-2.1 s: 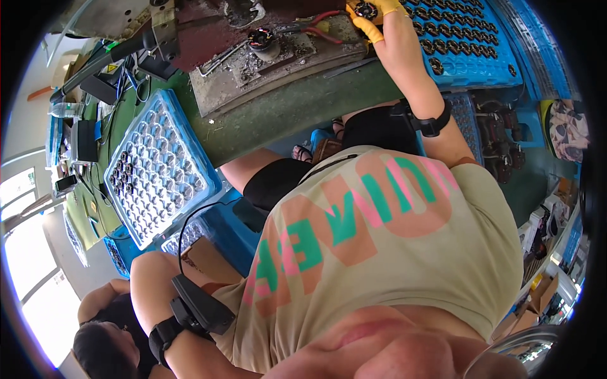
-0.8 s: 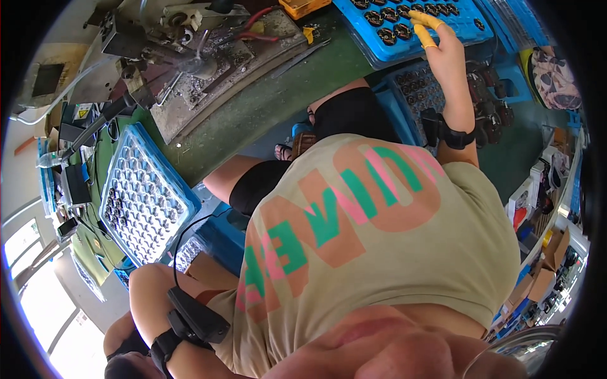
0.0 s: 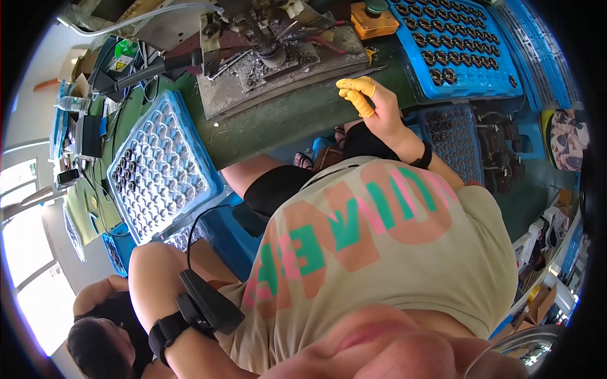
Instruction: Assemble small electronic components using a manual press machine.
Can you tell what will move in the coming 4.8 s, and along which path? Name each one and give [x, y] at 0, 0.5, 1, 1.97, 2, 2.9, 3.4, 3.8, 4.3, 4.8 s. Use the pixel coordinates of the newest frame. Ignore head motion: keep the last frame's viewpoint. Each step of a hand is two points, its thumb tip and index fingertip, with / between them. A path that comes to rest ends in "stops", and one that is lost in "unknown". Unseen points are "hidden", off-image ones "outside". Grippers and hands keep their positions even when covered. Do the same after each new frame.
left hand: [108, 366]/[84, 342] [97, 361]/[75, 332] [99, 352]/[77, 328] [160, 331]/[137, 317] [151, 308]/[135, 285] [214, 209]/[239, 202] [283, 174]/[274, 169] [266, 124]/[261, 106] [172, 156]/[163, 145] [137, 158]/[135, 160]
right hand: [348, 95]/[344, 84] [347, 94]/[343, 82] [346, 94]/[340, 83] [348, 93]/[342, 86] [350, 97]/[344, 90] [305, 220]/[299, 197] [303, 200]/[304, 181] [322, 84]/[312, 144] [340, 43]/[325, 37] [296, 39]/[291, 19]

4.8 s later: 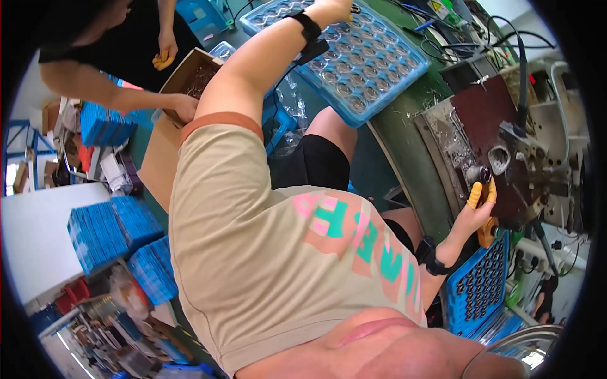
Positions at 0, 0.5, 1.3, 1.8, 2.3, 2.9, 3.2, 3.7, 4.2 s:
round black wire-wound component: [484, 175] [485, 174] [460, 228] [458, 229] [457, 227] [495, 228] [492, 229] [486, 305] [461, 297]
round black wire-wound component: hidden hidden [476, 152] [477, 169] [480, 173] stops
left hand: [344, 15]/[339, 12] [337, 18]/[332, 9] [470, 156]/[484, 145] [471, 178]/[481, 161] [471, 178]/[481, 159] [451, 142]/[462, 133] [350, 35]/[348, 26] [298, 10]/[290, 4] [311, 1]/outside
right hand: [479, 184]/[491, 179] [479, 173]/[490, 171] [443, 224]/[461, 227] [440, 224]/[459, 227] [440, 223]/[459, 226] [484, 226]/[498, 230] [484, 227]/[496, 232] [479, 300]/[488, 304] [454, 301]/[465, 300]

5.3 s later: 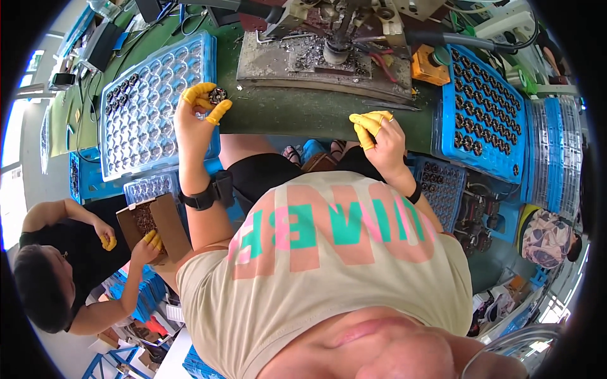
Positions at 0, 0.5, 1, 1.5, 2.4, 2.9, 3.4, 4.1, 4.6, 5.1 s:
round black wire-wound component: [337, 45] [337, 45] [337, 45] [390, 81] [415, 106] [441, 73] [448, 64] [471, 89] [506, 137] [486, 152]
round black wire-wound component: [217, 96] [221, 99] [224, 104] [271, 65] [334, 40] stops
left hand: [228, 104]/[213, 89] [233, 107]/[216, 93] [239, 110]/[217, 97] [287, 77]/[268, 54] [347, 60]/[324, 23] [173, 78]/[162, 72] [140, 86]/[136, 82] [127, 94]/[127, 95] [105, 104]/[101, 101] [128, 115]/[124, 103]
right hand: [357, 128]/[356, 118] [358, 125]/[357, 117] [349, 67]/[364, 44] [379, 90]/[399, 72] [401, 110]/[423, 95] [429, 69]/[450, 57] [439, 61]/[456, 53] [465, 83]/[479, 77] [498, 135]/[510, 132] [484, 156]/[495, 150]

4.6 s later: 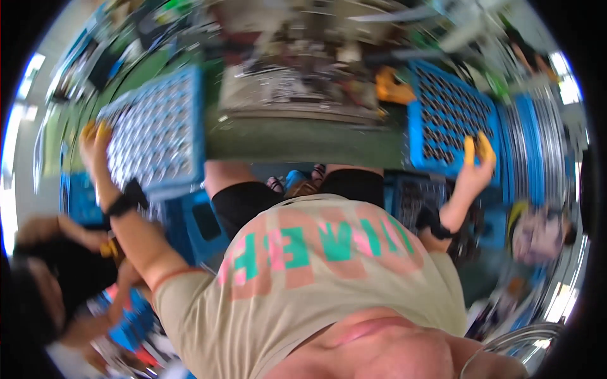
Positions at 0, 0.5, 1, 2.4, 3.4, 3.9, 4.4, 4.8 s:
round black wire-wound component: [476, 140] [459, 160] hidden [460, 160] stops
round black wire-wound component: [305, 68] [305, 68] [305, 68] [328, 70] [396, 103] [395, 93] [392, 107] [396, 118]
round black wire-wound component: hidden [126, 130] [166, 118] [202, 121] [306, 71] [311, 75] stops
left hand: [101, 127]/[97, 124] [123, 140]/[119, 128] [171, 128]/[159, 112] [213, 126]/[200, 113] [315, 87]/[300, 63] [231, 96]/[219, 72] [124, 114]/[121, 106] [126, 110]/[120, 106]
right hand: [469, 140]/[481, 135] [460, 164]/[469, 156] [446, 150]/[451, 145] [322, 85]/[338, 62] [390, 110]/[407, 97] [392, 96]/[405, 84] [376, 116]/[396, 98] [371, 130]/[396, 109]

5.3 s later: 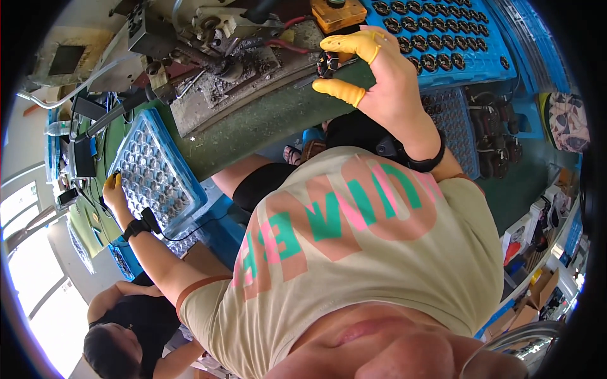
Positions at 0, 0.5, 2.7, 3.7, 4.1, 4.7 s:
round black wire-wound component: [327, 64] [472, 60] [466, 63] stops
round black wire-wound component: [226, 65] [226, 65] [249, 60] [323, 75] [317, 21] [425, 15]
round black wire-wound component: [116, 174] [109, 200] [188, 104] [228, 59] stops
left hand: [117, 175]/[112, 175] [114, 203]/[104, 198] [200, 116]/[178, 105] [241, 74]/[198, 53] [151, 161]/[140, 153] [121, 179]/[117, 181]
right hand: [325, 82]/[329, 47] [468, 62]/[477, 50] [264, 70]/[265, 39] [325, 84]/[333, 59] [328, 26]/[337, 6] [430, 26]/[442, 11]

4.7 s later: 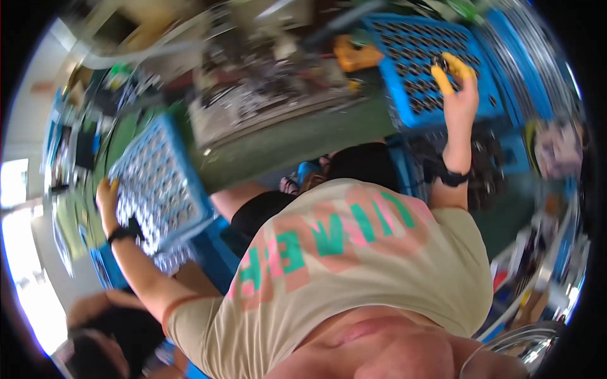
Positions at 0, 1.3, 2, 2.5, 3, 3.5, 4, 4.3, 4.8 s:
round black wire-wound component: [439, 63] hidden [477, 105] stops
round black wire-wound component: hidden [177, 159] [195, 160] [197, 161] [199, 160] [200, 161] [200, 162] [200, 161] [194, 157]
left hand: [117, 181]/[112, 182] [187, 167]/[170, 154] [206, 164]/[190, 155] [208, 165]/[192, 155] [211, 165]/[193, 155] [211, 167]/[195, 155] [212, 167]/[195, 156] [211, 167]/[194, 155] [208, 162]/[190, 148]
right hand: [439, 72]/[451, 60] [399, 93]/[396, 85] [332, 123]/[324, 116] [330, 124]/[323, 119] [278, 96]/[274, 62] [277, 89]/[263, 59] [275, 93]/[268, 55] [269, 93]/[263, 59] [276, 87]/[278, 60]

